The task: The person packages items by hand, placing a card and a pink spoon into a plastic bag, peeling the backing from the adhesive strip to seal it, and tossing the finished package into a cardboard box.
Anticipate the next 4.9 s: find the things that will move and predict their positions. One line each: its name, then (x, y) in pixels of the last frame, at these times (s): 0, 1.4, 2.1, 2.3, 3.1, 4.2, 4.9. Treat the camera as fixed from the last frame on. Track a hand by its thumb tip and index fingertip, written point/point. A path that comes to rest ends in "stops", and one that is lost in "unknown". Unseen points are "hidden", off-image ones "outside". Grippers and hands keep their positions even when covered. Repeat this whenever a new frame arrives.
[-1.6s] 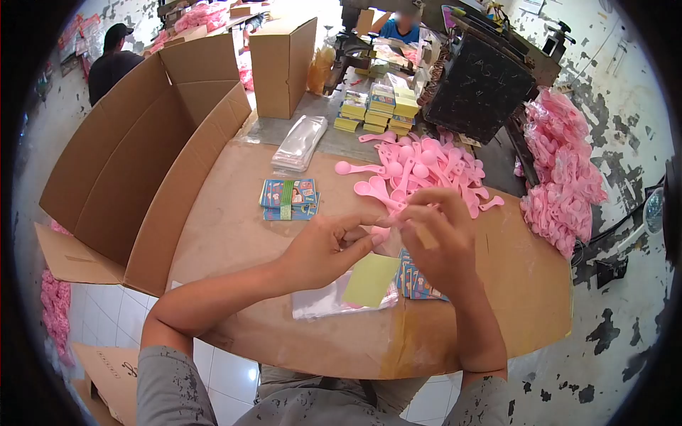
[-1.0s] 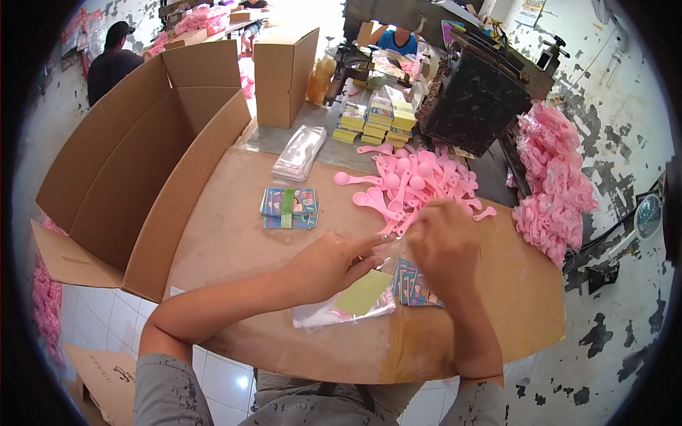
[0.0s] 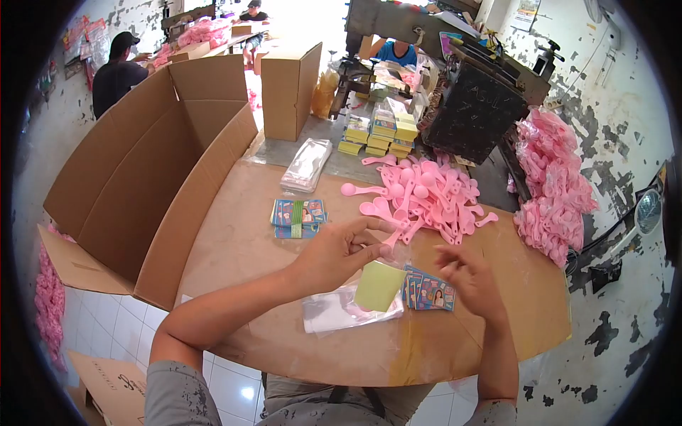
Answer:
clear bag with card and pink spoon: (379, 284) (395, 281) (393, 270) (396, 271) hidden hidden hidden
clear plastic bag: hidden hidden hidden hidden (362, 297) (352, 306) (366, 314)
blue picture card with yellow back: (437, 294) (437, 294) (437, 294) (437, 294) (440, 292) (403, 293) (369, 314)
left hand: (384, 251)/(391, 232) (382, 257)/(390, 251) (380, 249)/(387, 237) (376, 280)/(379, 275) (359, 291)/(358, 278) (373, 307)/(379, 277) (372, 305)/(378, 276)
right hand: (442, 271)/(440, 251) (417, 262)/(410, 257) (409, 269)/(403, 253) (420, 270)/(414, 254) (445, 284)/(446, 277) (416, 286)/(419, 265) (387, 300)/(385, 292)

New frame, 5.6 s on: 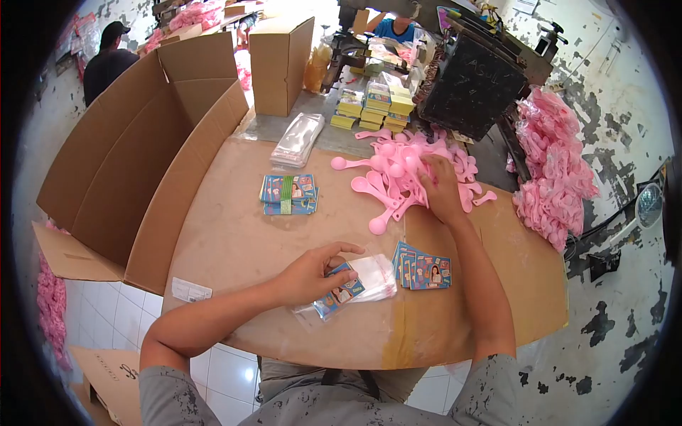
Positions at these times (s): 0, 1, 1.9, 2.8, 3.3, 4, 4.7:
clear plastic bag: (332, 298) (333, 293) (350, 309) (361, 305) (342, 321) (352, 308) (367, 291)
blue picture card with yellow back: (338, 292) (340, 285) (340, 317) (361, 320) (340, 329) (351, 315) (366, 296)
pink plastic spoon: hidden (394, 253) (354, 305) (364, 301) hidden hidden (370, 271)
left hand: (352, 277)/(360, 255) (354, 272)/(360, 250) (363, 291)/(374, 282) (363, 303)/(380, 265) (359, 300)/(369, 270) (361, 280)/(370, 259) (353, 271)/(360, 261)
right hand: (419, 174)/(422, 160) (417, 251)/(412, 253) (384, 272)/(351, 244) (382, 274)/(382, 257) (367, 273)/(369, 264) (529, 262)/(532, 241) (385, 276)/(379, 264)

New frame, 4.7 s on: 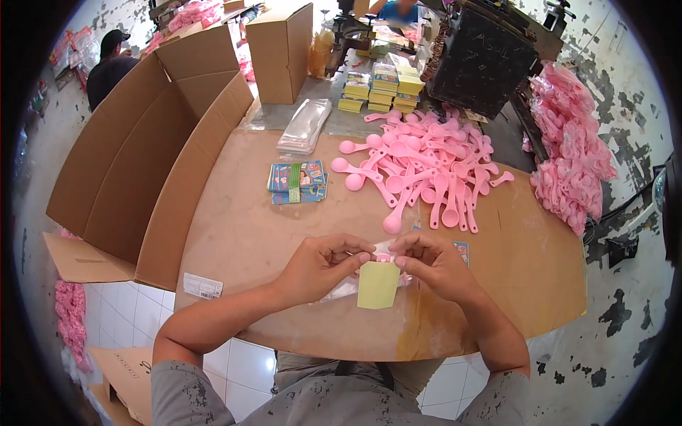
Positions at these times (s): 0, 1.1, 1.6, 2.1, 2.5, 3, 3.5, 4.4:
clear plastic bag: (378, 280) (382, 266) (171, 84) hidden hidden hidden hidden hidden
blue picture card with yellow back: (377, 285) (382, 271) (171, 91) hidden hidden hidden hidden hidden
pink plastic spoon: (382, 259) (384, 245) hidden hidden hidden hidden hidden hidden
clear plastic bag: hidden hidden (363, 273) (368, 270) (363, 259) (351, 282) (362, 281) (363, 281)
blue picture card with yellow back: (456, 253) (456, 253) (456, 253) (449, 255) (402, 266) (421, 244) (411, 259) (409, 260)
left hand: (364, 259)/(371, 249) (363, 247)/(367, 232) (270, 169)/(271, 144) (361, 258)/(358, 248) (353, 244)/(355, 233) (366, 259)/(370, 235) (370, 268)/(374, 264) (370, 265)/(372, 265)
right hand: (398, 264)/(391, 251) (400, 268)/(394, 250) (452, 232)/(452, 215) (458, 247)/(459, 237) (409, 265)/(403, 257) (427, 244)/(426, 223) (415, 254)/(411, 239) (416, 258)/(412, 246)

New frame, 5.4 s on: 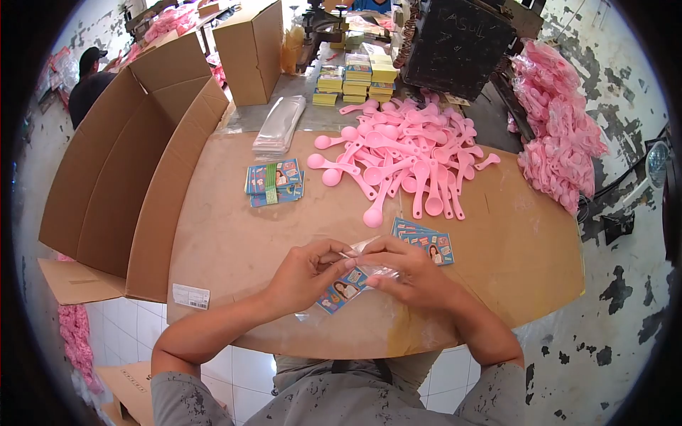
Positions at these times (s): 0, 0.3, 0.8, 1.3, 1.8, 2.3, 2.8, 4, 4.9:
clear plastic bag: (339, 290) (333, 287) (337, 284) (329, 289) (339, 289) (329, 299) (339, 302) (350, 278) (361, 276)
blue picture card with yellow back: (343, 290) (338, 284) (340, 283) (335, 290) (350, 301) (334, 304) (344, 306) (352, 282) (362, 278)
pink plastic spoon: (434, 194) (433, 194) (380, 225) (317, 296) (350, 287) hidden hidden (353, 306) (362, 305)
left hand: (350, 262)/(353, 255) (344, 257)/(349, 246) (347, 262)/(355, 248) (343, 257)/(354, 249) (350, 297)/(366, 262) (338, 270)/(350, 244) (345, 274)/(354, 247) (341, 256)/(350, 243) (345, 260)/(353, 250)
right hand: (373, 276)/(363, 260) (435, 185)/(438, 173) (386, 218)/(397, 173) (371, 248)/(365, 228) (372, 268)/(371, 260) (364, 252)/(361, 241) (398, 218)/(400, 210) (375, 257)/(368, 249) (385, 256)/(377, 240)

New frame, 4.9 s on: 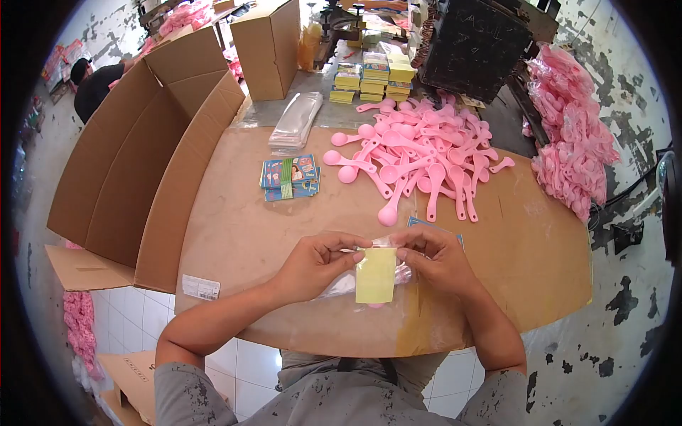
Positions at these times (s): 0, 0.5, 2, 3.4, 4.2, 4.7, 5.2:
blue picture card with yellow back: (375, 276) (376, 259) hidden hidden hidden hidden hidden
clear plastic bag: hidden hidden (341, 278) (337, 281) (351, 289) (355, 279) (339, 289)
blue picture card with yellow back: hidden hidden (406, 243) (405, 234) (381, 271) (358, 276) (347, 283)
left hand: (359, 257)/(367, 247) (349, 256)/(354, 249) (356, 252)/(360, 233) (359, 254)/(364, 255) (370, 278)/(375, 264) (367, 267)/(375, 248) (366, 269)/(375, 248)
right hand: (399, 255)/(392, 239) (409, 258)/(400, 238) (415, 242)/(411, 232) (420, 236)/(420, 225) (389, 264)/(399, 242) (392, 267)/(387, 254) unknown

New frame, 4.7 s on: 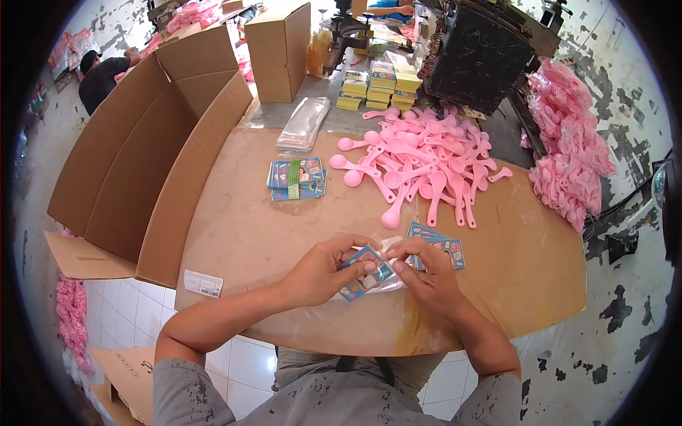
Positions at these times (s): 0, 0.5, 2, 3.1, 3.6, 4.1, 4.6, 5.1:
clear plastic bag: (360, 277) (344, 287) (343, 282) (342, 296) (371, 272) (351, 299) (352, 292) (367, 283)
blue picture card with yellow back: (364, 274) (352, 281) (351, 276) (339, 302) (343, 305) (348, 308) (351, 298) (366, 288)
pink plastic spoon: (436, 194) (436, 194) (433, 193) (346, 289) (367, 279) hidden hidden hidden
left hand: (372, 265)/(380, 249) (371, 268)/(379, 249) (362, 256)/(369, 246) (365, 270)/(380, 262) (372, 285)/(385, 250) (364, 279)/(371, 236) (364, 265)/(379, 245) (369, 257)/(378, 246)

